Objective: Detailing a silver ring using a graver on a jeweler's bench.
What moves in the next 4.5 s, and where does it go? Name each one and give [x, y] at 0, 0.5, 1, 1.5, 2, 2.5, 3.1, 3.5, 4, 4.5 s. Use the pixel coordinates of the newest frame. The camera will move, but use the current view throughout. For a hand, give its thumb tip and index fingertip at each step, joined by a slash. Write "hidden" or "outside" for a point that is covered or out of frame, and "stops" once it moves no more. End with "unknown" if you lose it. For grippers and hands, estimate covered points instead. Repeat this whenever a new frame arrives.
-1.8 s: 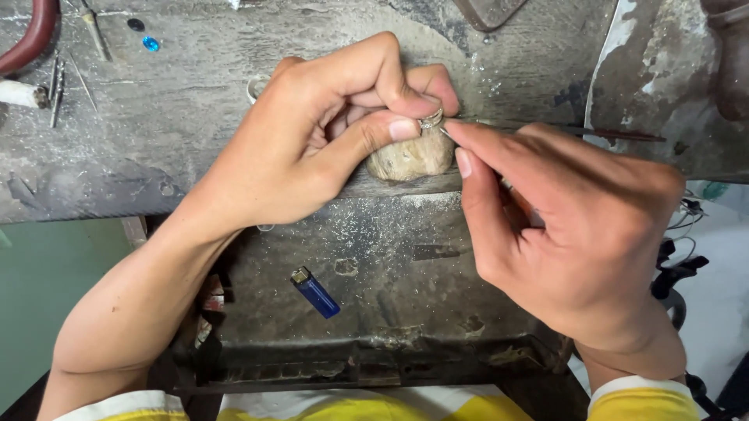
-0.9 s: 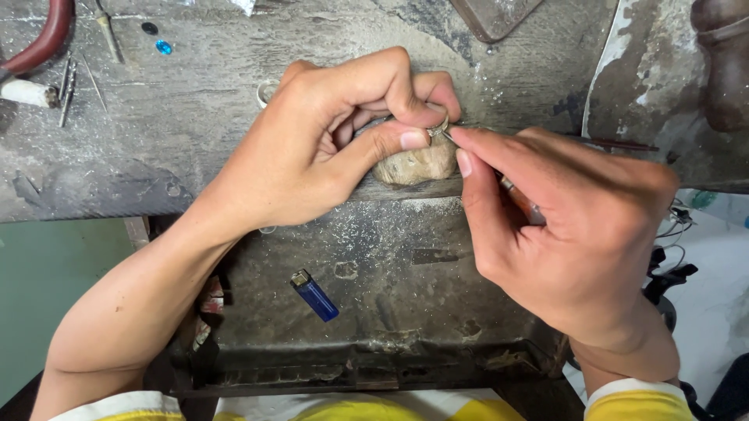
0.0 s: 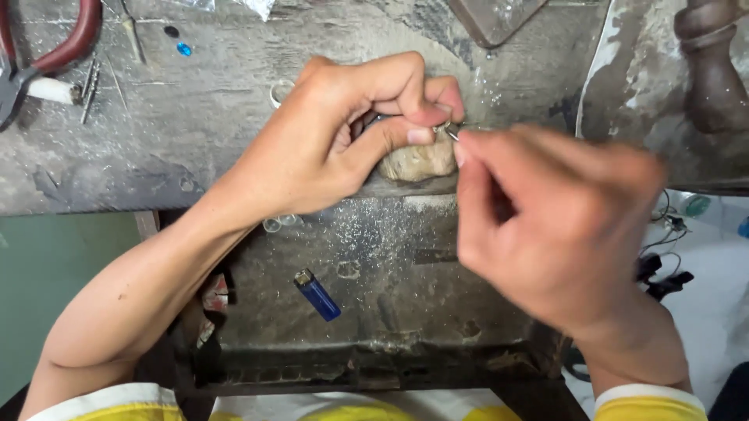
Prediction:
patterned silver ring: [444, 127] [443, 130] [441, 128] [440, 130] [440, 129] [444, 124] [435, 112] [437, 113] [444, 120] [444, 120]
wooden-handled graver: [501, 185] [510, 163] [508, 166] [508, 163] [504, 163] [506, 171] [513, 172] [506, 178] stops
left hand: [439, 131]/[399, 141] [435, 131]/[400, 143] [440, 127]/[396, 137] [431, 130]/[394, 139] [428, 126]/[398, 143] [434, 124]/[404, 132] [426, 111]/[424, 106] [431, 116]/[431, 103] [435, 123]/[421, 124] [437, 122]/[404, 126]
right hand: [470, 137]/[463, 157] [470, 131]/[459, 160] [467, 130]/[463, 156] [467, 127]/[459, 165] [469, 124]/[475, 179] [476, 134]/[469, 151] [479, 135]/[471, 123] [478, 149]/[461, 131] stops

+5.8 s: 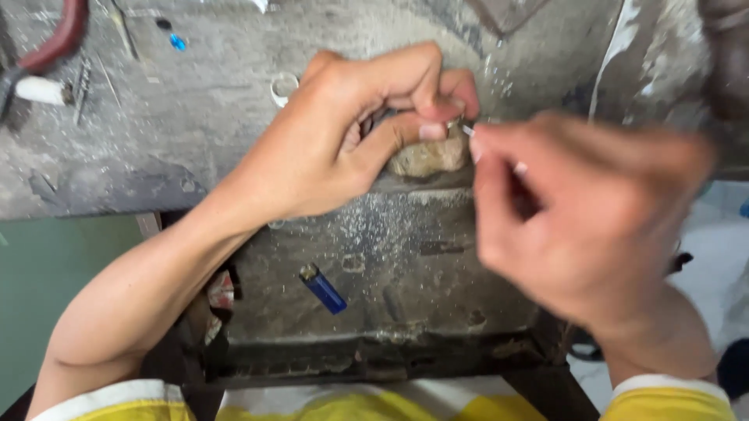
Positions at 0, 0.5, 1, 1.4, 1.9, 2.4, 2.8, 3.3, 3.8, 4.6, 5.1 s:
wooden-handled graver: [520, 168] [513, 187] [517, 187] [527, 157] [532, 184] [522, 181] stops
left hand: [450, 123]/[409, 133] [443, 124]/[406, 131] [443, 120]/[409, 132] [449, 125]/[407, 134] [449, 119]/[446, 119] [454, 125]/[437, 127] [451, 125]/[429, 127] [451, 124]/[424, 126] [451, 122]/[417, 123] stops
right hand: [484, 129]/[480, 149] [481, 132]/[474, 150] [482, 128]/[477, 149] [490, 118]/[486, 157] [497, 146]/[485, 133] [491, 135]/[475, 129] [492, 133]/[473, 130] [494, 134]/[475, 131] [493, 135]/[475, 129] [492, 130]/[476, 135] [496, 127]/[482, 139]

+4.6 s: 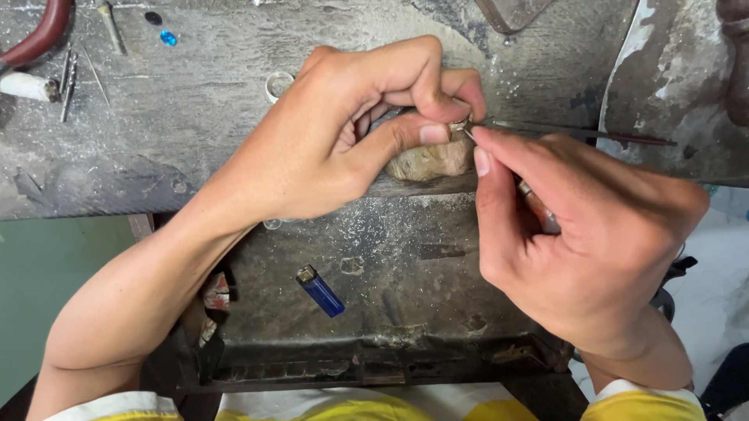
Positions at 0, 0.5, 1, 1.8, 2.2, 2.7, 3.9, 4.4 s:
wooden-handled graver: [525, 188] [526, 186] [527, 186] [528, 188] [529, 187] [536, 181] [537, 166] [534, 167]
right hand: [496, 134]/[479, 138] [500, 130]/[485, 143] [498, 136]/[479, 136] [501, 133]/[476, 136] [497, 135]/[478, 136] [497, 136]/[487, 144] [495, 123]/[496, 164] [492, 139]/[485, 170]

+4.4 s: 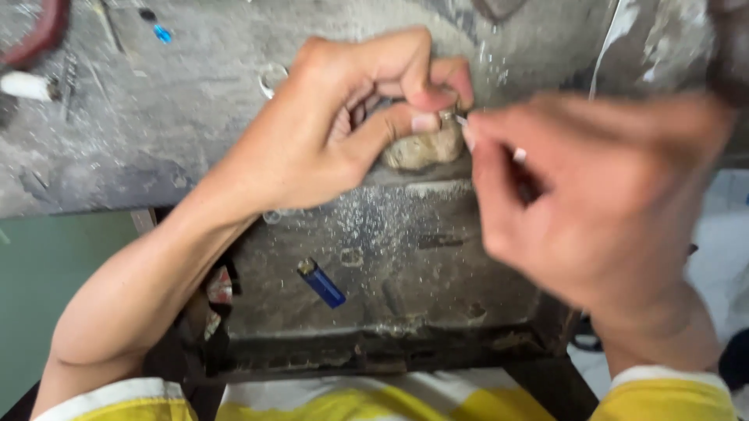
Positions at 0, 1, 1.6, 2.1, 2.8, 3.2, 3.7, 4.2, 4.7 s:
wooden-handled graver: [520, 156] [515, 157] [535, 172] [532, 170] [511, 175] [510, 177] [508, 177] [509, 170] [498, 202]
left hand: [444, 120]/[397, 131] [444, 120]/[398, 129] [433, 106]/[437, 102] [434, 103]/[430, 94] [434, 120]/[433, 116] [440, 120]/[412, 122] [445, 118]/[402, 123] [438, 122]/[398, 124] [435, 123]/[396, 135]
right hand: [479, 129]/[473, 160] [475, 115]/[492, 175] [481, 110]/[474, 106] [480, 107]/[469, 98] [479, 133]/[463, 123] [482, 126]/[464, 124] [476, 127]/[462, 125] [473, 130]/[464, 143] [465, 133]/[462, 148]

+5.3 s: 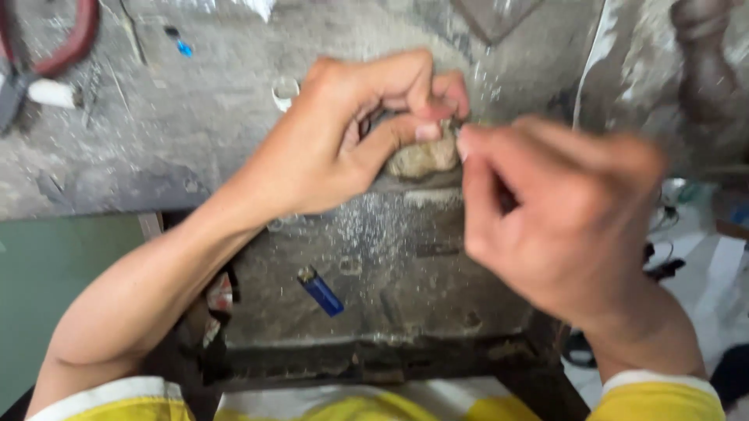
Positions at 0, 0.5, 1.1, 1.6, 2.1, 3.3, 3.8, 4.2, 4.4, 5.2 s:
patterned silver ring: [448, 123] [449, 123] [451, 122] [444, 104] [441, 103] [446, 105] stops
wooden-handled graver: [503, 189] [515, 182] [519, 161] [521, 164] [514, 163] [520, 155] [518, 162] stops
left hand: [444, 121]/[406, 136] [443, 126]/[406, 138] [443, 120]/[423, 129] [436, 102]/[433, 102] [434, 102]/[436, 98] [429, 101]/[450, 96] [443, 119]/[446, 104] [439, 112]/[450, 102] [433, 113]/[443, 111] [440, 114]/[429, 113]
right hand: [480, 133]/[471, 166] [474, 115]/[500, 176] [476, 129]/[470, 134] [479, 130]/[468, 114] [470, 126]/[466, 111] [479, 129]/[472, 114] [475, 138]/[468, 120] [481, 126]/[465, 113] [484, 125]/[468, 115] [475, 123]/[463, 118]

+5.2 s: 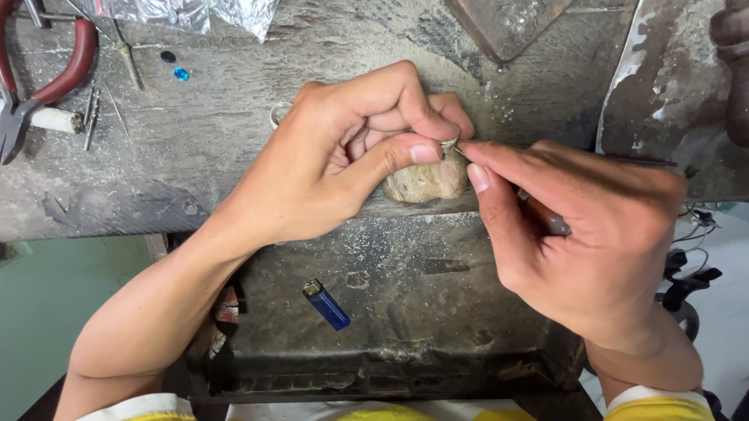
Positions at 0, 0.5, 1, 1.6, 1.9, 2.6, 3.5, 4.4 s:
wooden-handled graver: [522, 194] [520, 195] [532, 171] [522, 182] [533, 168] [532, 172] [529, 193] [521, 194]
left hand: [440, 148]/[428, 146] [440, 145]/[423, 151] [442, 145]/[417, 150] [445, 153]/[419, 162] [442, 150]/[417, 155] [445, 154]/[424, 159] [442, 146]/[426, 155] [437, 151]/[433, 150]
right hand: [481, 154]/[467, 148] [476, 154]/[478, 169] [485, 139]/[496, 171] [475, 147]/[469, 172] [473, 141]/[483, 164] [475, 141]/[472, 165] [497, 160]/[476, 153] [484, 160]/[464, 149]

